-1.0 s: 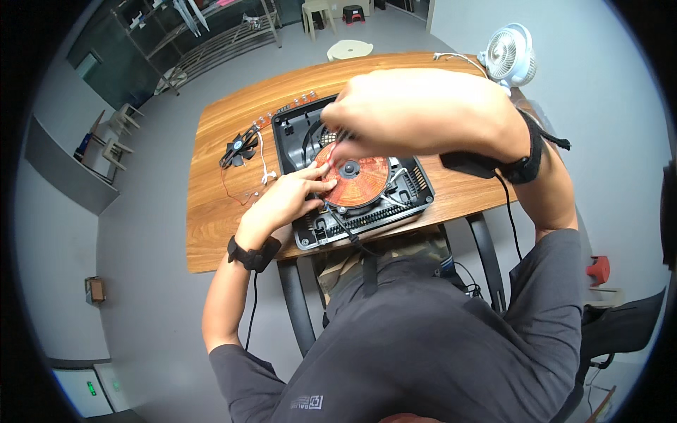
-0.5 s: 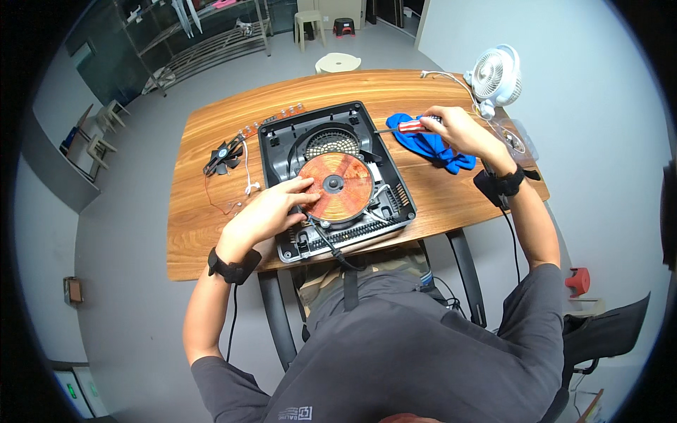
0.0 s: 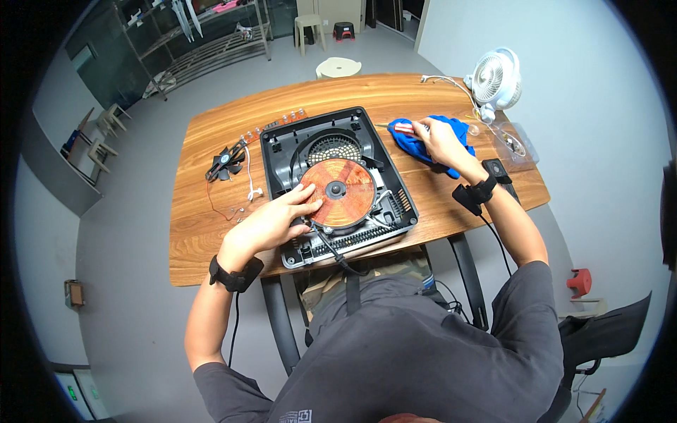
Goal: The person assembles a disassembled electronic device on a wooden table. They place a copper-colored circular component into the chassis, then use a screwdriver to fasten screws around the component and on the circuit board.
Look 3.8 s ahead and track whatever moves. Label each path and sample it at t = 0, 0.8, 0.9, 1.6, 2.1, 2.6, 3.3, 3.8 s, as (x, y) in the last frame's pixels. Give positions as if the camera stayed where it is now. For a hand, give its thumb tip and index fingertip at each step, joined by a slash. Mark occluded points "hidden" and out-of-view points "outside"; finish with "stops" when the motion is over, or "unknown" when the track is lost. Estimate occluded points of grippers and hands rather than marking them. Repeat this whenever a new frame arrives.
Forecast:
red and white handled screwdriver: (405, 128) (399, 156) (398, 155) (399, 157) (400, 158) (400, 158) (400, 158) hidden
black power cord: (340, 258) (340, 258) (340, 258) (335, 253) (322, 257) (311, 266) (310, 264) (312, 270)
left hand: (305, 230)/(321, 201) (314, 246)/(321, 232) (322, 256)/(329, 242) (338, 273)/(348, 263) (328, 280)/(330, 272) (318, 294)/(308, 285) (322, 292)/(317, 281) (302, 231)/(309, 211)
right hand: (414, 123)/(419, 128) (397, 166)/(409, 157) (396, 165)/(408, 157) (357, 180)/(359, 168) (322, 234)/(313, 229) (313, 241)/(304, 236) (311, 236)/(305, 233) (352, 179)/(346, 169)

